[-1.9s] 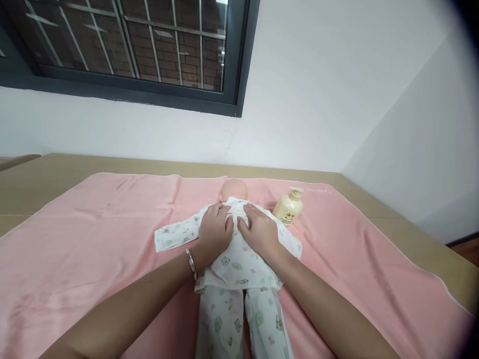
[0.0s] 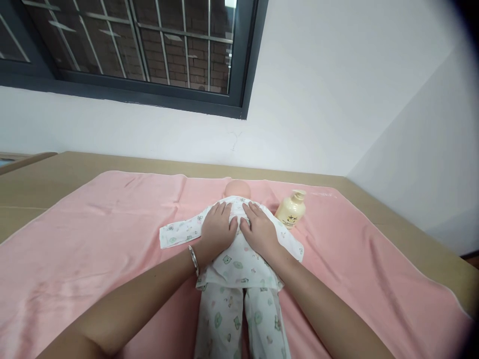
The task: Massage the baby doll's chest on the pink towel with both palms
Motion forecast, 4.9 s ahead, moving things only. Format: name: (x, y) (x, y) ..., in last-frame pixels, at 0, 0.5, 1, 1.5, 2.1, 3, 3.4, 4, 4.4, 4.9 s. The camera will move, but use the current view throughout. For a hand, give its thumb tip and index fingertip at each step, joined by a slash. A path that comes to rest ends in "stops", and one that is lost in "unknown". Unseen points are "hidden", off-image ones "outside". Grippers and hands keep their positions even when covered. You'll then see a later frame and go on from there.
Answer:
left hand: (234, 217)/(233, 205) (234, 217)/(233, 205) (234, 217)/(234, 206) (233, 217)/(235, 204) (233, 218)/(235, 209) (234, 217)/(238, 205) (233, 220)/(237, 217) (233, 217)/(235, 204) (235, 218)/(235, 203) (233, 223)/(239, 212)

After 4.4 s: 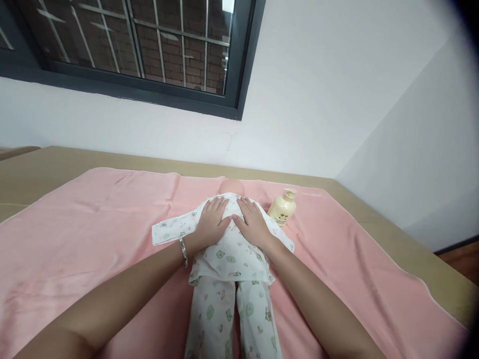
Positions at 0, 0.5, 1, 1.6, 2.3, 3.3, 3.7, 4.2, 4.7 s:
left hand: (228, 215)/(229, 201) (227, 219)/(233, 210) (226, 219)/(232, 215) (227, 219)/(230, 214) (228, 219)/(232, 213) (230, 216)/(229, 202) (224, 216)/(226, 201) (224, 215)/(226, 201) (240, 212)/(239, 193)
right hand: (234, 215)/(236, 200) (233, 222)/(233, 207) (233, 219)/(234, 204) (236, 219)/(233, 210) (238, 219)/(232, 213) (234, 216)/(236, 201) (237, 216)/(236, 197) (237, 215)/(237, 198) (241, 207)/(236, 194)

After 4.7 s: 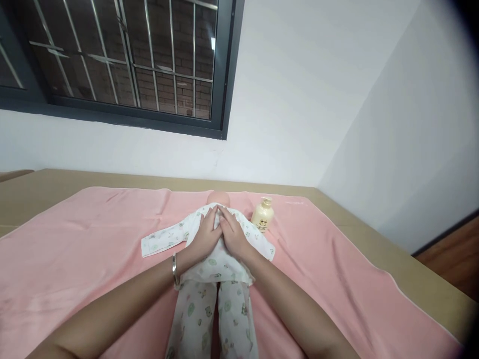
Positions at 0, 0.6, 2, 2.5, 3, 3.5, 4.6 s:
left hand: (223, 221)/(222, 204) (246, 190)/(253, 194) (178, 261)/(228, 247) (225, 259)/(247, 249) (207, 201)/(214, 197) (205, 205)/(211, 208) (204, 212)/(209, 210)
right hand: (223, 216)/(219, 205) (260, 202)/(259, 195) (178, 322)/(206, 256) (183, 321)/(202, 237) (219, 222)/(221, 201) (212, 220)/(214, 212) (212, 229)/(214, 215)

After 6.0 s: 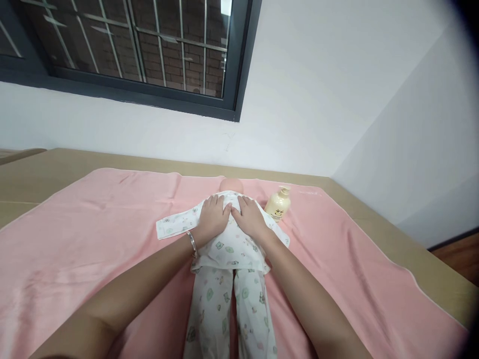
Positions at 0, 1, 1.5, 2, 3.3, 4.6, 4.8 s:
left hand: (228, 204)/(226, 197) (228, 208)/(231, 204) (227, 206)/(227, 208) (227, 205)/(226, 198) (228, 206)/(230, 201) (229, 206)/(233, 198) (230, 207)/(235, 203)

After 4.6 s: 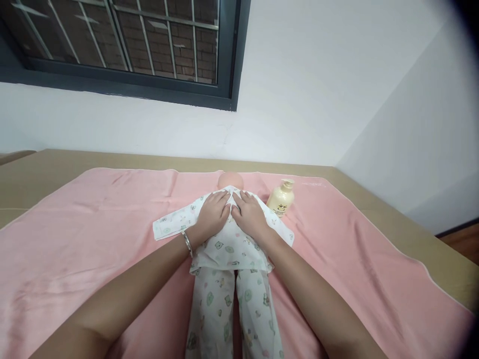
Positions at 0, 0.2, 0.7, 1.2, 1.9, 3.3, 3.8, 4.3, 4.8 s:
left hand: (228, 204)/(232, 194) (228, 205)/(234, 200) (225, 205)/(226, 201) (226, 204)/(227, 194) (223, 208)/(226, 203) (224, 206)/(225, 200) (219, 204)/(222, 191) (220, 203)/(221, 189) (224, 206)/(225, 196)
right hand: (234, 206)/(232, 193) (234, 206)/(231, 197) (234, 206)/(236, 196) (232, 206)/(235, 193) (233, 213)/(236, 201) (234, 208)/(237, 196) (230, 212)/(228, 198) (231, 210)/(230, 190) (246, 196)/(242, 178)

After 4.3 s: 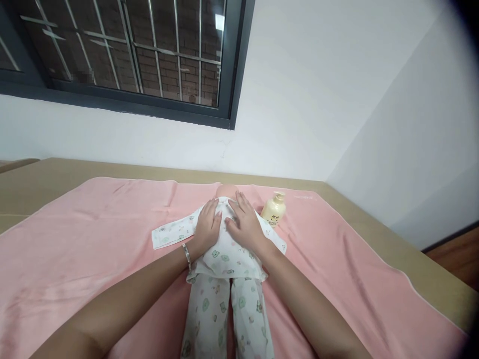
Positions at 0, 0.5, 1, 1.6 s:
left hand: (219, 212)/(220, 200) (222, 216)/(224, 206) (244, 186)/(257, 189) (253, 193)/(268, 199)
right hand: (229, 219)/(228, 201) (243, 206)/(240, 189) (286, 202)/(284, 188) (271, 192)/(274, 194)

